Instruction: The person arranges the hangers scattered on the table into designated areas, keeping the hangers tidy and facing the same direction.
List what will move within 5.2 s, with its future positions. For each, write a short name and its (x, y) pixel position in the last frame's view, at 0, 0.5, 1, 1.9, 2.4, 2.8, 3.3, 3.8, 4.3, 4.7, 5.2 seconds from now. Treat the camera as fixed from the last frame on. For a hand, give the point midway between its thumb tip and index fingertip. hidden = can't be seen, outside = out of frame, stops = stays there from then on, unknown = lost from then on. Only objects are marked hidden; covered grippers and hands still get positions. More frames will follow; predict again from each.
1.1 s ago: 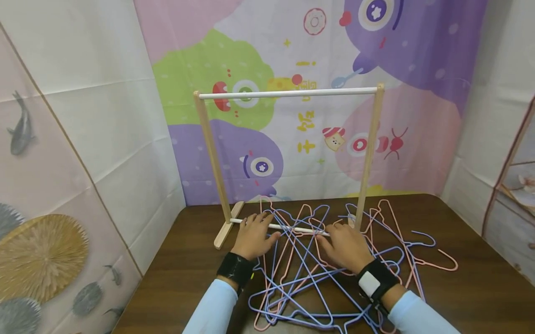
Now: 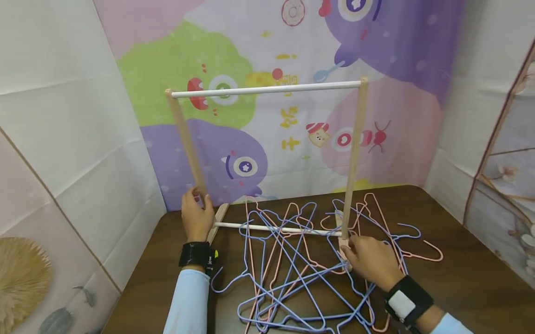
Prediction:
blue wire hanger: (264, 272) (264, 272) (264, 272) (264, 272) (264, 272) (264, 272) (254, 265) (255, 260) (262, 252) (269, 243) (275, 229)
right hand: (338, 244) (339, 259) (336, 266) (329, 259) (286, 270) (263, 293) (269, 295) (273, 281) (275, 265) (272, 249) (279, 231)

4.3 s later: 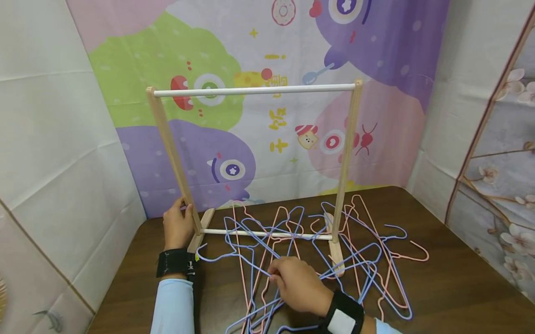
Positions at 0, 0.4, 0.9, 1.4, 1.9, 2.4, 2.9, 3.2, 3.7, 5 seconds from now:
blue wire hanger: (255, 260) (262, 250) (269, 235) (298, 210) (320, 182) (334, 169) (342, 172) (343, 173) (336, 170) (336, 170)
blue wire hanger: (322, 278) (322, 278) (322, 278) (322, 278) (322, 278) (322, 278) (322, 278) (322, 278) (322, 278) (304, 287)
right hand: (268, 273) (265, 256) (273, 237) (294, 208) (313, 179) (327, 165) (335, 167) (337, 169) (340, 193) (307, 276)

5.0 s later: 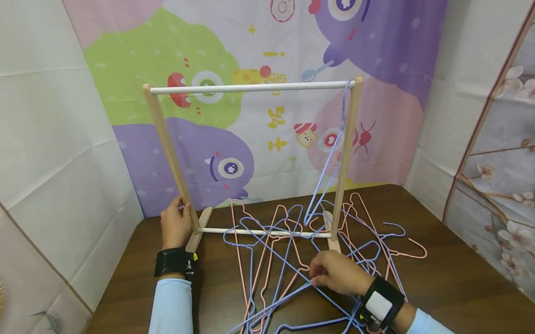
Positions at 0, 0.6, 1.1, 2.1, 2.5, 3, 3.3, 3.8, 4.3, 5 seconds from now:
blue wire hanger: (305, 287) (304, 286) (299, 284) (311, 256) (310, 254) (311, 256) (310, 258) (310, 258) (310, 258) (308, 241)
right hand: (306, 275) (304, 278) (303, 269) (320, 236) (317, 238) (309, 243) (293, 285) (298, 311) (293, 302) (294, 240)

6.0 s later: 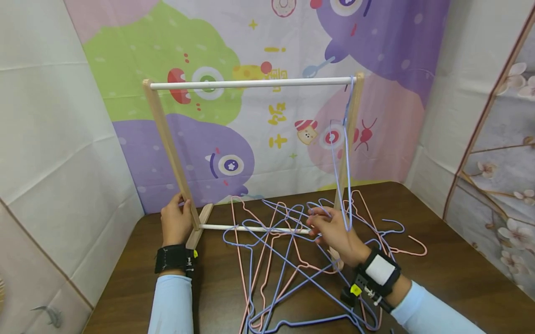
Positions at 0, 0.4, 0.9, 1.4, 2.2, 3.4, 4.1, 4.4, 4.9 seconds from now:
blue wire hanger: (311, 221) (307, 219) (294, 225) (270, 251) (269, 236) (317, 158) (335, 167) (342, 168) (336, 166)
right hand: (305, 211) (307, 209) (296, 202) (280, 197) (262, 175) (325, 93) (337, 102) (341, 104) (373, 127)

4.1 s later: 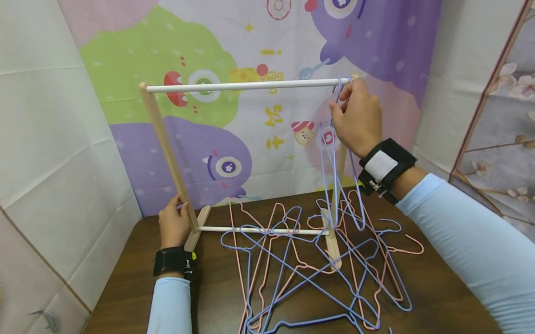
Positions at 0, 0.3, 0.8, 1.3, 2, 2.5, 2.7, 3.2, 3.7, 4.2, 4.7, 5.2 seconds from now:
blue wire hanger: (369, 245) (369, 245) (369, 245) (369, 245) (369, 245) (366, 243) (365, 241) (362, 239) (344, 238) (332, 237) (320, 246) (304, 252)
right hand: (332, 103) (336, 104) (368, 127) (374, 187) (379, 232) (377, 237) unknown

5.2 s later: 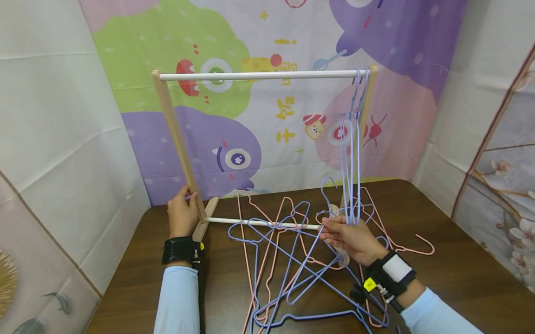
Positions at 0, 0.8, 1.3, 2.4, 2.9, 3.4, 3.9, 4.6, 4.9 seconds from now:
blue wire hanger: (321, 246) (284, 250) (271, 240) (287, 211) (320, 173) (326, 162) (337, 154) (338, 159) (338, 159)
right hand: (318, 220) (286, 216) (271, 208) (281, 170) (318, 134) (324, 125) (331, 131) (361, 146) (366, 174)

